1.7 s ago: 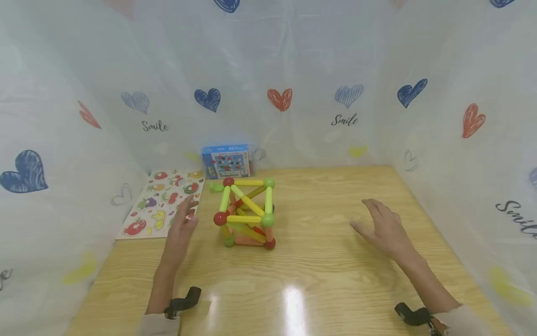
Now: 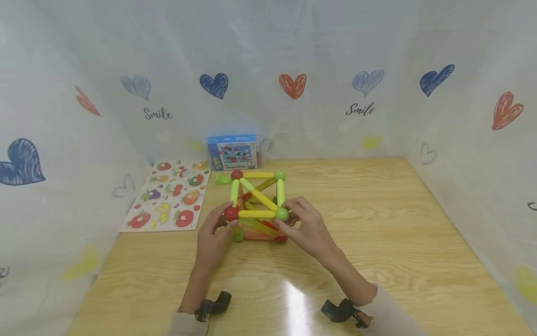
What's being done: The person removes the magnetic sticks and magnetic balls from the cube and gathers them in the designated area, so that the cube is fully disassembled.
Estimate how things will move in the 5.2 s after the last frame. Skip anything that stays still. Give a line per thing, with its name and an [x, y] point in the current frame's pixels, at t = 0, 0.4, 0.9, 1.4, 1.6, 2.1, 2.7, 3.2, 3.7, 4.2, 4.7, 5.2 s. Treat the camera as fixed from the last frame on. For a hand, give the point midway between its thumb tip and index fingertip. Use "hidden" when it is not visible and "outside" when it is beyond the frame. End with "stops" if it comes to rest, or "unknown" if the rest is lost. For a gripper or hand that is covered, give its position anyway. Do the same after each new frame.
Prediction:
green magnetic ball: [282, 214] [285, 212] [286, 213] [286, 214] [286, 215] [288, 213] [291, 212] [298, 211] [321, 222] hidden hidden hidden
long yellow magnetic stick: [265, 200] [265, 200] [265, 200] [265, 200] [265, 200] hidden hidden hidden [296, 222] [310, 194] [308, 183] [303, 188]
right hand: [275, 219] [278, 217] [281, 217] [278, 218] [276, 219] [278, 218] [283, 219] [287, 216] [302, 229] [316, 200] [308, 187] [304, 196]

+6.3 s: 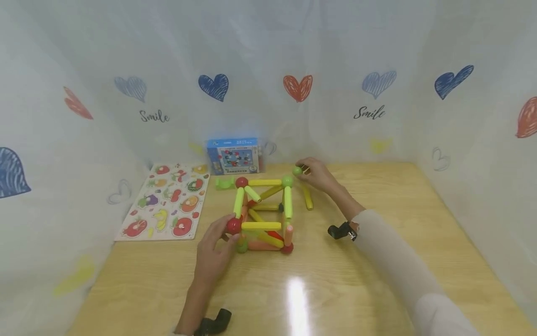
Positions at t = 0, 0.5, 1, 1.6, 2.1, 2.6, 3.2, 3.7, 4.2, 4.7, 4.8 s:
green magnetic ball: [298, 171] [287, 161] [300, 170] stops
long lime magnetic stick: [288, 202] [288, 202] [288, 202] [288, 201] [281, 200] [293, 214] [319, 195] [317, 197] stops
left hand: [234, 227] [234, 229] [235, 227] [234, 226] [224, 227] stops
right hand: [295, 171] [283, 168] [290, 165] [287, 208] [279, 208] [290, 215] [318, 198] [319, 202] [315, 203] [311, 204] [310, 205]

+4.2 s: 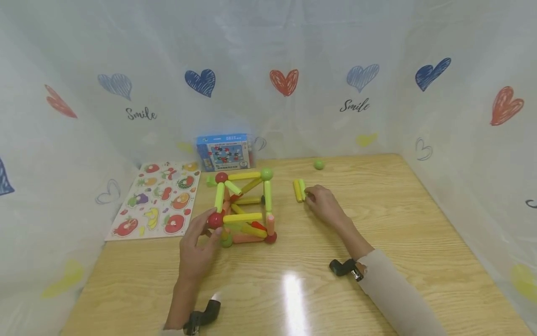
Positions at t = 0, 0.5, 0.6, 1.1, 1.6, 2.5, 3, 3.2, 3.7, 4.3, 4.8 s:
long yellow magnetic stick: [243, 217] [243, 217] [243, 217] [243, 217] [243, 219] [281, 211] [317, 183] [316, 182] [309, 188] stops
right hand: [305, 196] [301, 197] [300, 198] [285, 207] [247, 222] [289, 217] [321, 189] [318, 187] [310, 195] [299, 200] [272, 229]

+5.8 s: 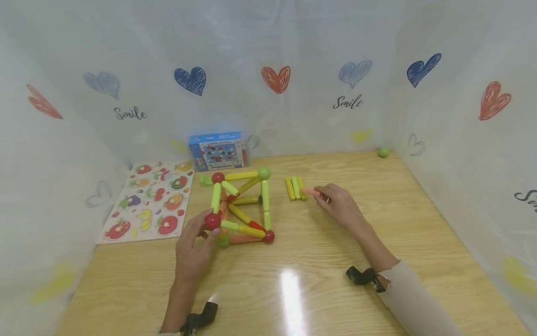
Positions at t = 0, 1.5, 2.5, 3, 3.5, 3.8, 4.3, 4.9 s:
short lime magnetic stick: [229, 188] [229, 188] [260, 203] [301, 209] [300, 204] stops
right hand: [313, 195] [267, 201] [260, 207] [302, 208] [304, 206] [292, 210] [254, 237] [257, 237]

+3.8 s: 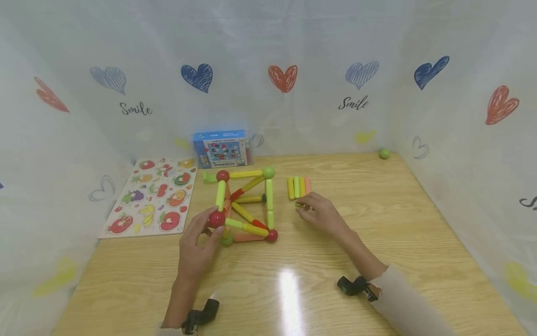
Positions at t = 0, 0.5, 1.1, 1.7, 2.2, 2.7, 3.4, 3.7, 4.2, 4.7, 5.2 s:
long yellow magnetic stick: [256, 230] [254, 230] [260, 230] [288, 211] [320, 184] [312, 187] stops
short lime magnetic stick: [234, 223] [234, 223] [234, 223] [234, 223] [234, 223] [234, 223] [234, 223] [233, 222] [267, 224] [305, 210] [304, 207]
right hand: [295, 210] [257, 236] [260, 236] [288, 218] [320, 191] [313, 193] [250, 226] [231, 228] [267, 226] [306, 212] [304, 209]

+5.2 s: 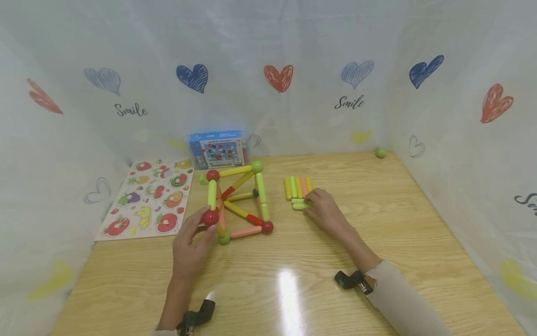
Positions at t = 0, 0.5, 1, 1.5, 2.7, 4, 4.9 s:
short lime magnetic stick: [264, 212] [265, 211] [268, 213] [294, 215] [304, 210] [304, 210] hidden
long lime magnetic stick: [261, 188] [261, 188] [261, 188] [261, 188] [260, 191] [319, 183] [315, 187]
right hand: [302, 209] [264, 212] [263, 215] [290, 219] [263, 202] [320, 187] [272, 213]

